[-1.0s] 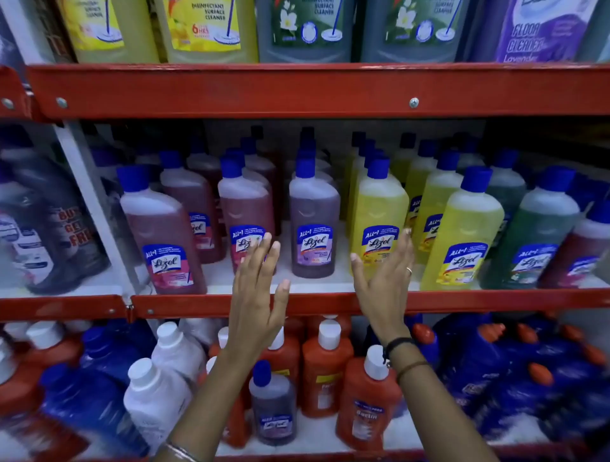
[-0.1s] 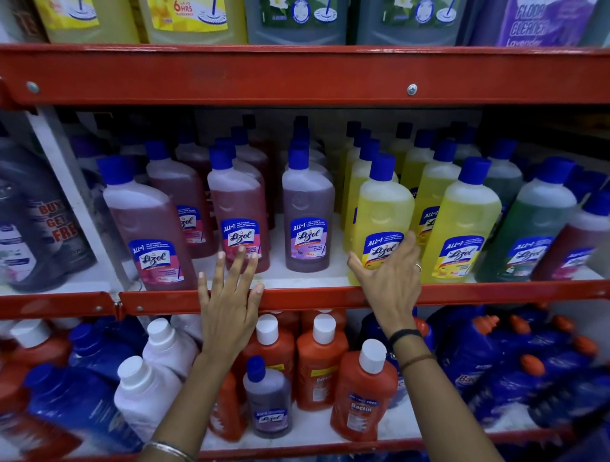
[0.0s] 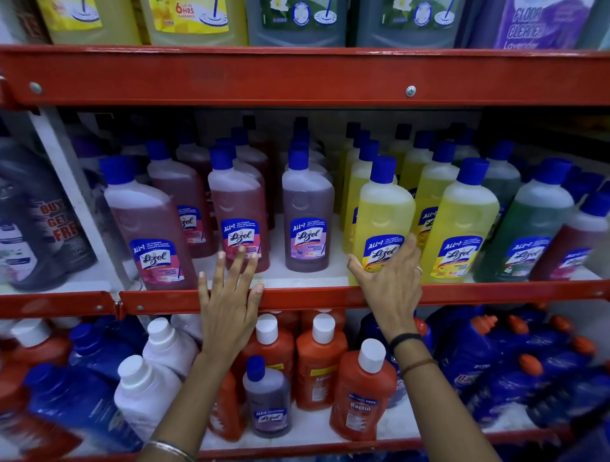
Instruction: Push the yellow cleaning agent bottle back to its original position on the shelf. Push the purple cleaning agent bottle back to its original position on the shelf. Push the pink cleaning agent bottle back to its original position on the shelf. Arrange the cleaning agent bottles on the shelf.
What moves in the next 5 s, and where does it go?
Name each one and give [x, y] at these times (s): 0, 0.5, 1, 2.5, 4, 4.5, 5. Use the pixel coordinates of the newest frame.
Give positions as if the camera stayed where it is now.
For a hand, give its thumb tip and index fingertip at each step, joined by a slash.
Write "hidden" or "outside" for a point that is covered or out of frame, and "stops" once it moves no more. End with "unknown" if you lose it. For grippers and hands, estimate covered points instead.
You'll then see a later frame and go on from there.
purple Lizol bottle: [308, 214] [308, 214] [309, 212] [308, 228] stops
pink Lizol bottle: [239, 213] [239, 213] [239, 213] [239, 213] [227, 229] stops
left hand: [259, 280]/[252, 256] [244, 294]/[231, 263] [241, 298]/[227, 263] [213, 318]/[201, 283] [194, 262]/[202, 235] [184, 264]/[203, 236] [272, 261]/[282, 237]
right hand: [350, 255]/[411, 235] [345, 268]/[391, 252] [279, 239]/[333, 220] [214, 240]/[272, 218] [254, 262]/[250, 250] [250, 261]/[253, 250] [321, 269]/[338, 240]

